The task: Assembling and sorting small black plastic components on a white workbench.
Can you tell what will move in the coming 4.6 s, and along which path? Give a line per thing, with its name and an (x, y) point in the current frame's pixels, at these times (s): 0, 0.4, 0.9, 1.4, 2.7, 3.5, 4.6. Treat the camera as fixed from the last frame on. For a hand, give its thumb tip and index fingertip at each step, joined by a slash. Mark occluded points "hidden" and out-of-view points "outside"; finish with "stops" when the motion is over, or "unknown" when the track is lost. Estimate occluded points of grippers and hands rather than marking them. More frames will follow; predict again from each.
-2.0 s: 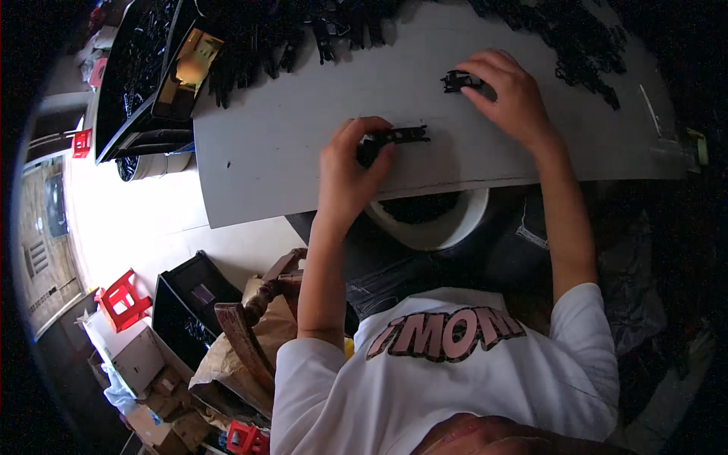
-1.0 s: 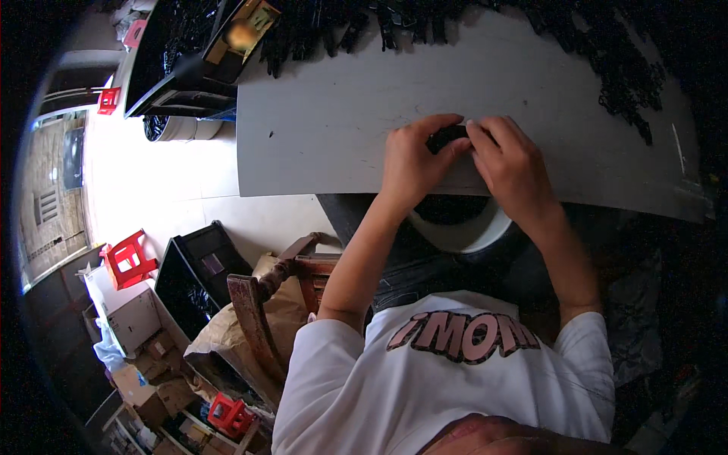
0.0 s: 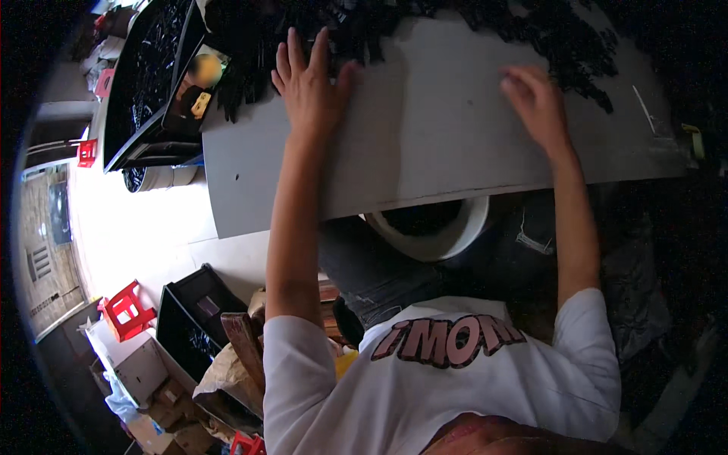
long black plastic piece: hidden hidden (359, 111) (365, 119) (356, 129) stops
small black plastic clip: hidden hidden hidden hidden (476, 160) (489, 191) (456, 158)
small black plastic clip: hidden hidden hidden hidden (483, 159) (494, 194) (472, 135)
left hand: (346, 62)/(326, 30) (335, 70)/(327, 38) (350, 126)/(355, 98) (364, 129)/(362, 107) (468, 170)/(472, 151) (473, 191)/(480, 176) (441, 170)/(450, 149)
right hand: (503, 87)/(503, 71) (509, 43)/(522, 23) (532, 60)/(533, 43) (500, 73)/(505, 62) (495, 159)/(490, 151) (502, 172)/(492, 182) (479, 139)/(477, 118)

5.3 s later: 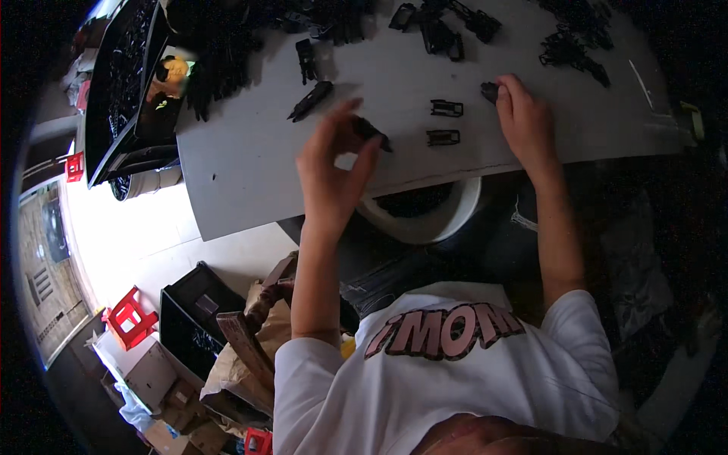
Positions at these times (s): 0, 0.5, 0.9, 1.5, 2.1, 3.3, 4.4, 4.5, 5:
long black plastic piece: (311, 100) (311, 100) (311, 100) (311, 100) (323, 92) (383, 144) (398, 152) (393, 148) hidden
long black plastic piece: (371, 133) (394, 168) (399, 167) (406, 173) hidden hidden hidden hidden hidden
small black plastic clip: (444, 138) (443, 137) (431, 153) (429, 174) hidden hidden hidden hidden hidden
small black plastic clip: (446, 108) (446, 108) (446, 108) (446, 108) (446, 108) (414, 142) (422, 154) (413, 153) hidden
black plastic frame: (491, 92) (462, 136) (440, 155) (434, 174) hidden hidden hidden hidden hidden
left hand: (372, 143)/(362, 111) (388, 182)/(387, 157) (394, 180)/(392, 154) (409, 179)/(405, 150) (319, 108)/(317, 94) (382, 159)/(377, 134) (398, 161)/(391, 136) (391, 157)/(386, 138) (382, 150)/(374, 153)
right hand: (497, 89)/(500, 83) (461, 144)/(462, 118) (441, 162)/(435, 139) (433, 187)/(434, 161) (469, 55)/(479, 38) (427, 148)/(418, 123) (421, 164)/(433, 153) (433, 141)/(436, 133) (484, 18)/(485, 5)

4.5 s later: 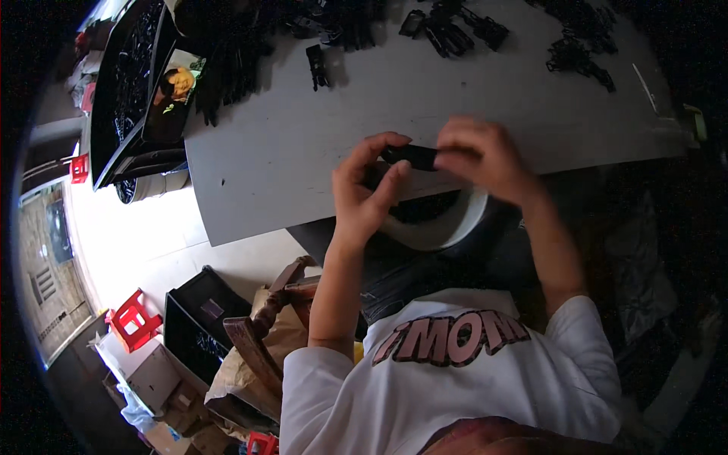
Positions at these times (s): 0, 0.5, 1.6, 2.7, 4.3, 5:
long black plastic piece: (317, 66) (317, 66) (317, 66) (402, 147) hidden hidden
small black plastic clip: hidden hidden (495, 32) (495, 32) (503, 32) (503, 110)
left hand: (404, 163)/(399, 144) (395, 156)/(387, 159) (375, 147)/(380, 135) (393, 154)/(384, 128) (450, 208)/(451, 191) (381, 16)/outside
right hand: (444, 147)/(447, 139) (493, 26)/(493, 13) (456, 84)/(454, 71) (459, 123)/(465, 104) (499, 32)/(492, 15) (499, 85)/(502, 82)

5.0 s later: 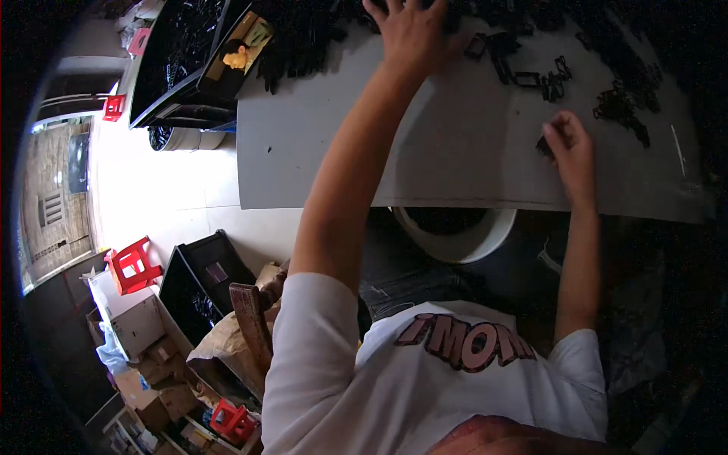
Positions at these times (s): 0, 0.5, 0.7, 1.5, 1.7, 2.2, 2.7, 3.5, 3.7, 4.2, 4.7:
small black plastic clip: (547, 144) (529, 149) (519, 146) (490, 133) (482, 133) (487, 151) (491, 157) stops
small black plastic clip: hidden hidden hidden (533, 147) (523, 134) (513, 124) (516, 125) (512, 124) (506, 129) (492, 160) hidden
long black plastic piece: hidden hidden hidden hidden hidden hidden hidden (455, 157) (460, 150) (461, 143) hidden
left hand: (454, 30)/outside (433, 76)/(440, 50) (497, 146)/(505, 114) (481, 134)/(478, 125) (474, 133)/(470, 123) (476, 155)/(483, 134) (413, 87)/(409, 80) (446, 152)/(451, 133) (447, 141)/(452, 129) (468, 145)/(466, 121) (401, 113)/(400, 106)
right hand: (548, 120)/(551, 118) (535, 125)/(532, 128) (529, 128)/(524, 125) (538, 138)/(539, 124) (532, 131)/(535, 120) (519, 130)/(523, 115) (534, 83)/(532, 59) (516, 135)/(523, 115) (510, 138)/(513, 117) (486, 157)/(488, 134) (493, 83)/(504, 72)

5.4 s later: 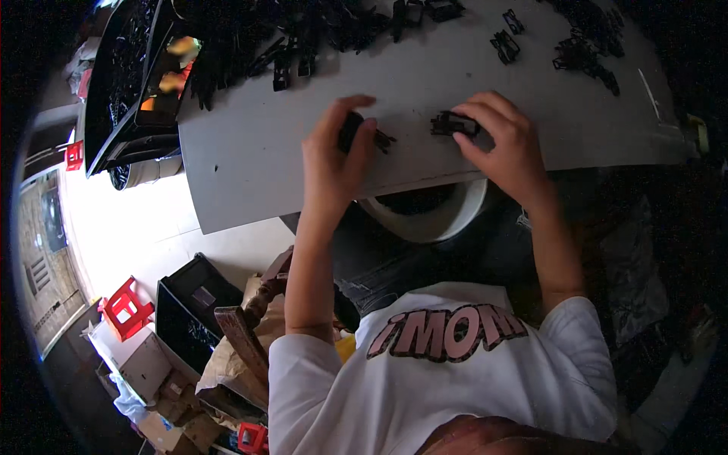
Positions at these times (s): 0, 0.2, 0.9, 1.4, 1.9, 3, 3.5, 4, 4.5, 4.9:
small black plastic clip: (447, 125) (447, 126) (428, 138) hidden hidden hidden hidden hidden hidden hidden
long black plastic piece: (378, 138) (398, 143) (400, 133) hidden hidden hidden hidden hidden hidden hidden
long black plastic piece: hidden hidden hidden hidden hidden (392, 147) (390, 142) (395, 135) (400, 136) (403, 133)
small black plastic clip: hidden hidden hidden hidden hidden (500, 71) (467, 79) stops
black plastic frame: hidden hidden hidden hidden hidden hidden hidden (475, 39) (480, 81) (480, 75)
left hand: (367, 119)/(364, 100) (380, 134)/(388, 120) (409, 143)/(405, 113) (380, 75)/(374, 71) (370, 44)/(364, 29) (388, 142)/(378, 124) (384, 139)/(379, 120) (394, 140)/(387, 115) (396, 146)/(391, 121) (401, 145)/(396, 119)
right hand: (462, 129)/(462, 107) (457, 136)/(454, 114) (430, 149)/(433, 130) (505, 54)/(514, 51) (507, 74)/(506, 71) (489, 75)/(500, 65) (441, 39)/(440, 25) (473, 47)/(476, 30) (477, 84)/(475, 64) (477, 80)/(475, 61)

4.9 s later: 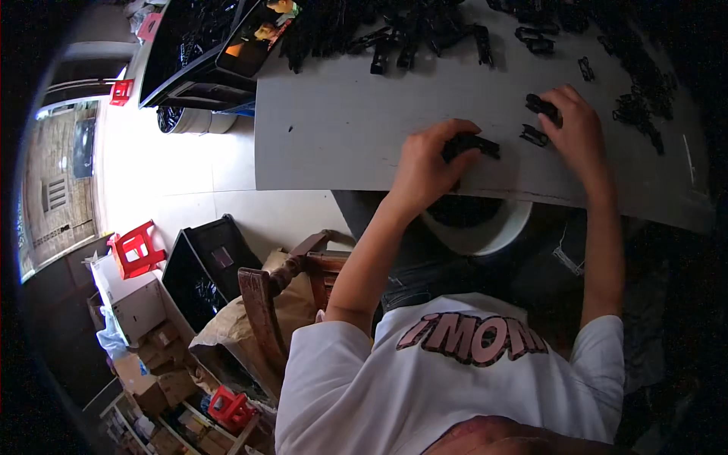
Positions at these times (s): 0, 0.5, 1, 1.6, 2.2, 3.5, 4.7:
small black plastic clip: (538, 106) (496, 147) (493, 155) hidden hidden hidden hidden
black plastic frame: (548, 110) (508, 151) (500, 158) hidden hidden hidden hidden
small black plastic clip: (586, 68) (586, 68) (586, 68) (586, 68) (595, 73) (546, 109) (546, 109)
black plastic frame: hidden hidden hidden hidden (536, 45) (540, 49) (554, 91)
bunch of long black plastic pieces: hidden hidden hidden (406, 144) hidden (491, 210) (515, 223)
left hand: (472, 154)/(473, 130) (471, 153)/(473, 130) (473, 155)/(474, 133) (407, 100)/(403, 106) (396, 58)/(391, 47) (488, 203)/(507, 184) (506, 225)/(517, 212)
right hand: (544, 114)/(547, 97) (503, 157)/(500, 134) (492, 166)/(497, 142) (572, 90)/(574, 82) (586, 73)/(595, 65) (546, 56)/(545, 38) (552, 92)/(559, 77)

